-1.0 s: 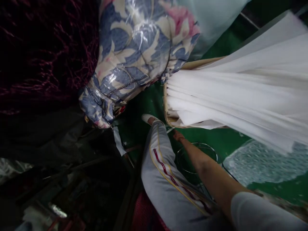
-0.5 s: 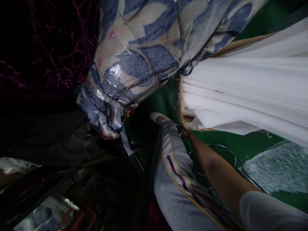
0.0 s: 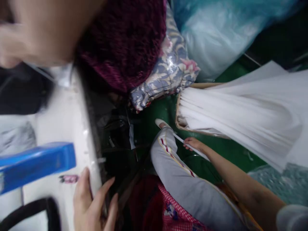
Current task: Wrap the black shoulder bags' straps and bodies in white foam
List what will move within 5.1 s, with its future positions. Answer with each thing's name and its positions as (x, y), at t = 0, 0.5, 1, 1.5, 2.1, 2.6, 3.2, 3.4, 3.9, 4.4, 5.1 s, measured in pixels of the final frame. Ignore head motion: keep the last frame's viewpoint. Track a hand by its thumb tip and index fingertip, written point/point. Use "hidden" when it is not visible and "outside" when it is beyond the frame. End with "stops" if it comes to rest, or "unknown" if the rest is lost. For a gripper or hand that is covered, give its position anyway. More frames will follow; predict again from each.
short white foam tube: (192, 148) (94, 225) (34, 225) outside outside outside outside outside outside outside outside
left hand: (110, 195)/(113, 181) (105, 219)/(103, 201) outside outside outside outside outside outside outside outside outside
right hand: (182, 141)/(183, 141) outside/(97, 226) outside/(40, 225) outside outside outside outside outside outside/(39, 227) outside outside

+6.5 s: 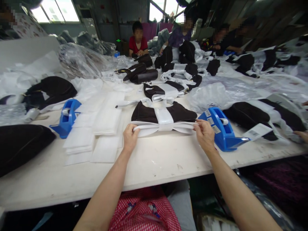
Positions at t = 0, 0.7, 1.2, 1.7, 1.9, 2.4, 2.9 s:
left hand: (138, 129)/(138, 130) (149, 130)/(148, 120) (153, 135)/(159, 127) (167, 129)/(168, 118) (166, 132)/(167, 120) (166, 133)/(168, 121) (143, 117)/(139, 114)
right hand: (196, 125)/(195, 125) (172, 127)/(167, 121) (177, 133)/(169, 129) (177, 130)/(170, 126) (178, 119)/(174, 113) (167, 124)/(166, 115) (181, 133)/(177, 135)

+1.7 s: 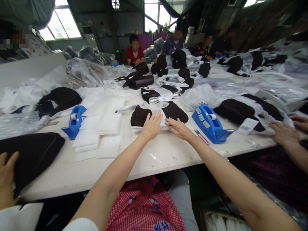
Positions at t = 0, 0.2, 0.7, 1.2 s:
left hand: (162, 126)/(162, 116) (162, 129)/(162, 118) (162, 130)/(163, 120) (141, 117)/(137, 115)
right hand: (171, 127)/(165, 124) (171, 117)/(167, 112) (162, 122)/(161, 114) (174, 128)/(172, 131)

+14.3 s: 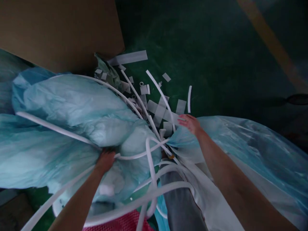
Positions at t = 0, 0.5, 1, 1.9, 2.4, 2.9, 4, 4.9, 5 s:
right hand: (180, 117)/(178, 117) (189, 110)/(189, 110) (181, 112)/(180, 111) unknown

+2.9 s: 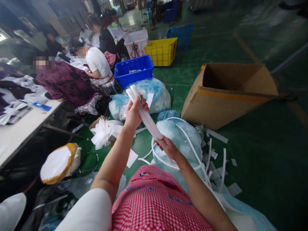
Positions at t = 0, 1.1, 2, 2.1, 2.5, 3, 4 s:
long white foam tubing: (143, 116) (135, 130) (116, 123) (101, 124) (124, 135) (125, 127) (107, 128)
left hand: (141, 93)/(141, 98) (141, 120)/(144, 118) (99, 107)/(105, 106) (88, 108)/(95, 107) (130, 126)/(134, 123) (121, 119)/(127, 117) (101, 119)/(106, 116)
right hand: (158, 139)/(156, 142) (136, 106)/(137, 108) (138, 132)/(140, 138) unknown

